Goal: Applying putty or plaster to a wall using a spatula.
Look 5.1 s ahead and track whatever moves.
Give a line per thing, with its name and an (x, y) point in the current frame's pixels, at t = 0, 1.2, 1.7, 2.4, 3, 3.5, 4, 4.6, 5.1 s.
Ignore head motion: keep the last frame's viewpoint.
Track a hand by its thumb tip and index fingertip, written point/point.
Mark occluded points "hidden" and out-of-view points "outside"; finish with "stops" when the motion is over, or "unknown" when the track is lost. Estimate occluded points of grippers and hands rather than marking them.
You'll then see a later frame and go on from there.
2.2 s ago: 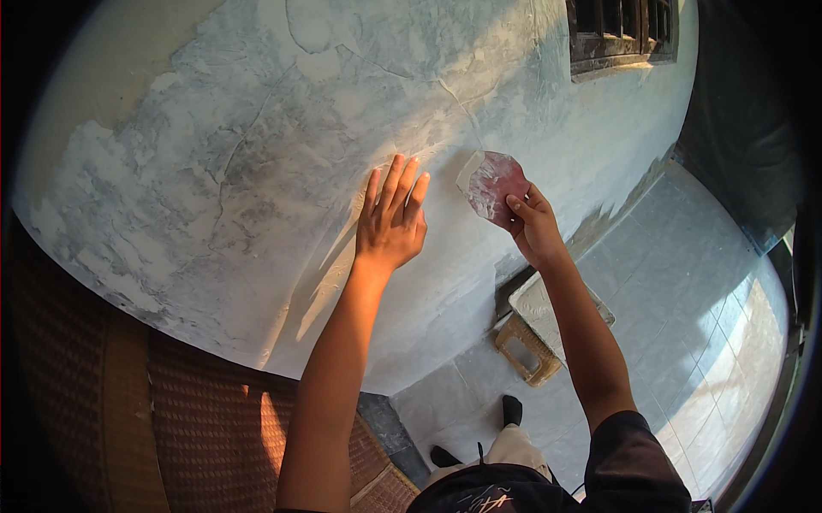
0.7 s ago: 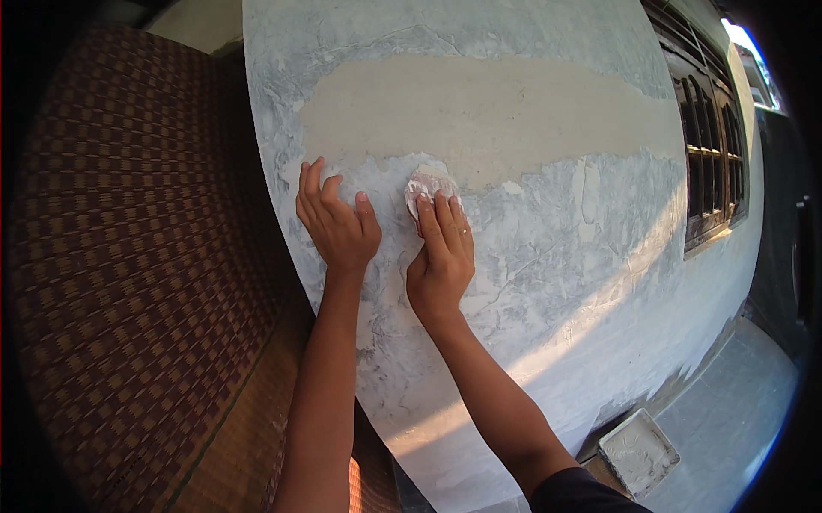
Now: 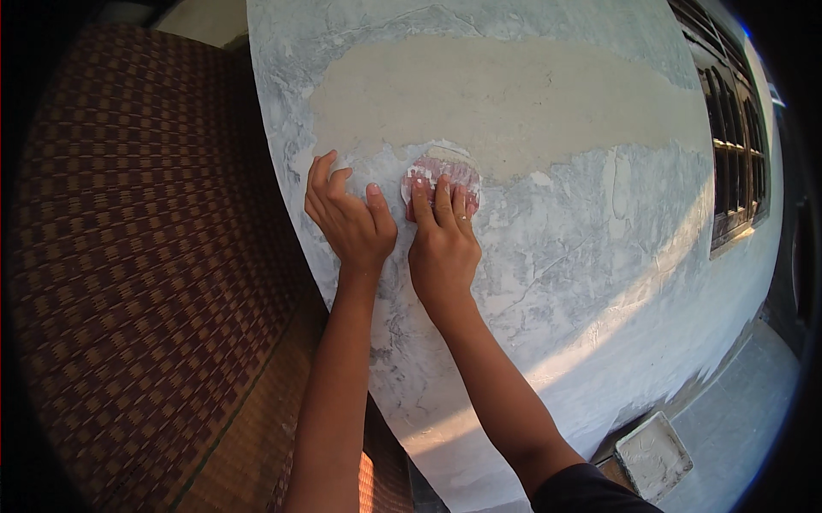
red plastic putty scraper: (442, 187) (465, 118) (474, 109) (481, 137) (493, 144) (492, 142) (511, 162) (484, 166) (506, 137)
left hand: (372, 184)/(348, 167) (385, 159)/(365, 138) (381, 156)/(362, 137) (381, 157)/(361, 135) (381, 158)/(361, 135) (379, 158)/(359, 136) (381, 158)/(360, 135) (388, 157)/(367, 136) (388, 158)/(367, 136)
right hand: (425, 214)/(423, 183) (493, 101)/(458, 54) (494, 107)/(465, 61) (515, 133)/(508, 86) (524, 140)/(511, 93) (523, 137)/(513, 90) (527, 160)/(535, 130) (511, 177)/(530, 153) (532, 134)/(535, 101)

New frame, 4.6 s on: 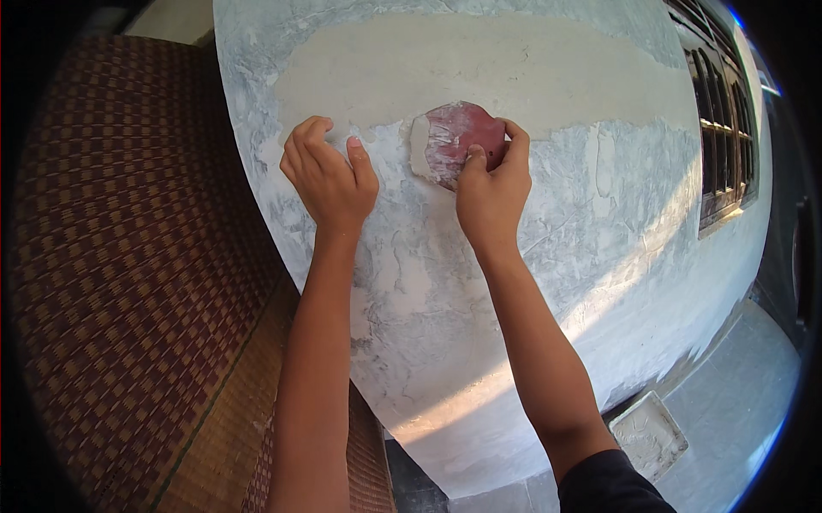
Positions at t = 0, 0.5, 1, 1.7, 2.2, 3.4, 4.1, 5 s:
red plastic putty scraper: (456, 145) (478, 113) (494, 83) (498, 81) (475, 102) (465, 98) (432, 100) (472, 76)
right hand: (485, 156)/(505, 130) (506, 109)/(508, 75) (511, 77)/(501, 46) (509, 75)/(495, 41) (501, 84)/(484, 50) (488, 89)/(466, 52) (464, 82)/(434, 45) (497, 66)/(478, 29)

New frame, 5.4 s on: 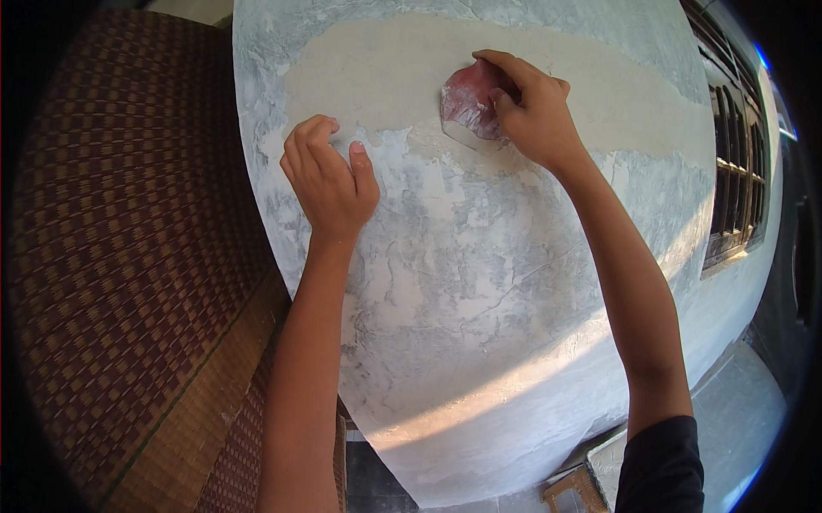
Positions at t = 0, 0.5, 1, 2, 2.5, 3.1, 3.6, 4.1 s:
red plastic putty scraper: (477, 105) (474, 78) (469, 96) (514, 110) (561, 108) (550, 112) (571, 123) (570, 129)
right hand: (504, 94)/(486, 55) (502, 70)/(487, 33) (491, 83)/(475, 46) (543, 102)/(540, 67) (580, 105)/(579, 76) (573, 105)/(573, 73) (586, 121)/(590, 94) (590, 127)/(594, 99)

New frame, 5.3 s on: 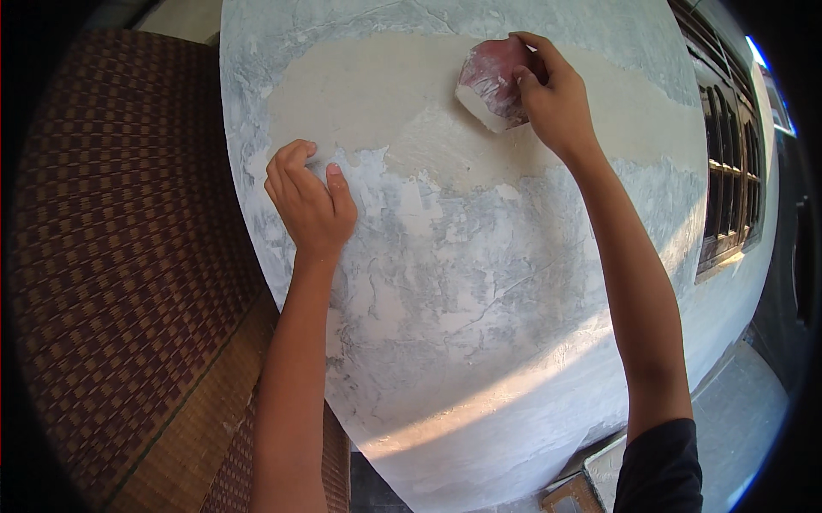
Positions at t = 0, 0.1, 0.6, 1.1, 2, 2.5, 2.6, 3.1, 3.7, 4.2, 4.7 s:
red plastic putty scraper: (495, 85) (486, 100) (539, 93) (499, 101) (568, 111) (629, 258) (639, 289) (649, 405) (641, 475) (637, 482) (632, 483)
left hand: (330, 164)/(312, 143) (331, 166)/(313, 145) (335, 165)/(317, 142) (338, 164)/(322, 143) (386, 178)/(375, 152) (589, 330)/(596, 315) (598, 355)/(605, 343) (606, 440)/(615, 432) (597, 497)/(605, 489) (591, 510)/(597, 500) outside/(593, 506)
right hand: (520, 73)/(512, 42) (511, 89)/(500, 57) (558, 90)/(560, 62) (522, 93)/(520, 61) (589, 109)/(596, 83) (645, 254)/(649, 238) (654, 285)/(659, 270) (657, 405)/(659, 399) (647, 476)/(649, 470) (641, 482)/(642, 477) (638, 485)/(639, 478)

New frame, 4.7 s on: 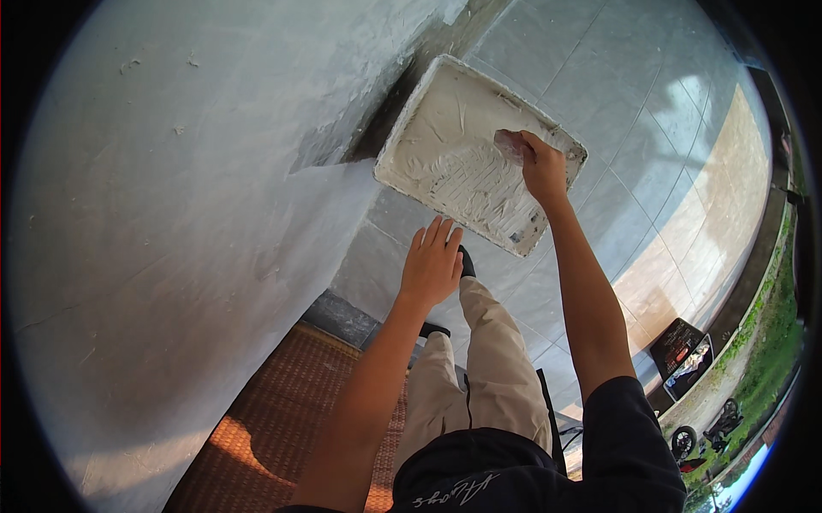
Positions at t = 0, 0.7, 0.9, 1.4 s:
red plastic putty scraper: (511, 146) (508, 150) (513, 155) (492, 177)
right hand: (524, 148)/(520, 133) (519, 145)/(511, 135) (523, 152)/(517, 138) (506, 172)/(501, 159)

